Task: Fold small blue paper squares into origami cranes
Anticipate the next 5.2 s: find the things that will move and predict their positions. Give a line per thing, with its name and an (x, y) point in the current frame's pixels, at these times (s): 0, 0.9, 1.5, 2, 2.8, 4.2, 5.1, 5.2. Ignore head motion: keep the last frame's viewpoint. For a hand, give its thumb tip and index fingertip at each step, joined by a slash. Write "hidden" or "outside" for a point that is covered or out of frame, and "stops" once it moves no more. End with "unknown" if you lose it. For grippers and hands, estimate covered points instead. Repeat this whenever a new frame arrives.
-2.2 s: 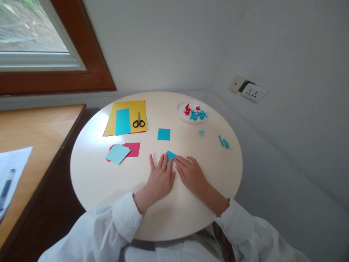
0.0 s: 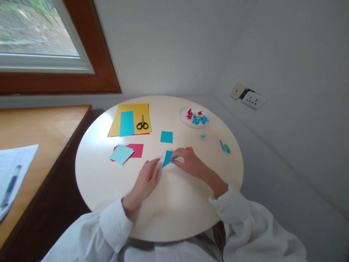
folded blue origami paper: (168, 157) (165, 151) (167, 152) stops
left hand: (159, 167)/(161, 160) (158, 149)/(159, 143) (161, 154)/(162, 152) (162, 155)/(160, 149) (166, 155)/(165, 159) (168, 156)/(166, 159) stops
right hand: (173, 160)/(171, 162) (174, 153)/(172, 152) (173, 155)/(174, 153) (168, 157)/(172, 155) (166, 156)/(172, 149) (169, 153)/(168, 150) (169, 152)/(169, 153) (169, 153)/(169, 153)

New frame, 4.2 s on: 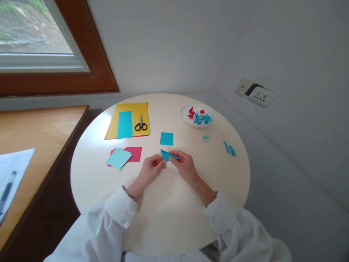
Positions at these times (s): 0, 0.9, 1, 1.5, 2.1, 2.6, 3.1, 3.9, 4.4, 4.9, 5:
right hand: (169, 157)/(167, 154) (169, 157)/(169, 157) (169, 157)/(169, 157) (169, 158)/(168, 158) (168, 159)/(169, 160) (167, 160)/(172, 166) (171, 157)/(172, 160) stops

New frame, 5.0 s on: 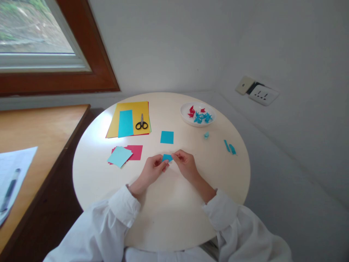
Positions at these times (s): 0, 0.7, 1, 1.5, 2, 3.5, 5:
left hand: (169, 160)/(165, 169) (170, 163)/(168, 168) (167, 159)/(167, 166) (166, 157)/(166, 163) (168, 161)/(166, 154) (165, 156)/(165, 158) (165, 156)/(164, 157)
right hand: (172, 155)/(172, 160) (171, 157)/(171, 159) (171, 155)/(171, 157) (172, 155)/(171, 153) (173, 155)/(174, 150) (169, 159)/(169, 153) (170, 158)/(169, 156)

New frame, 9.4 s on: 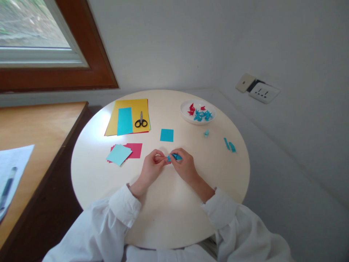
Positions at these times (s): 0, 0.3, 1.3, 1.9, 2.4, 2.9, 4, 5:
folded blue origami paper: (174, 157) (174, 157) (166, 156) (162, 157) (162, 156) (160, 157) stops

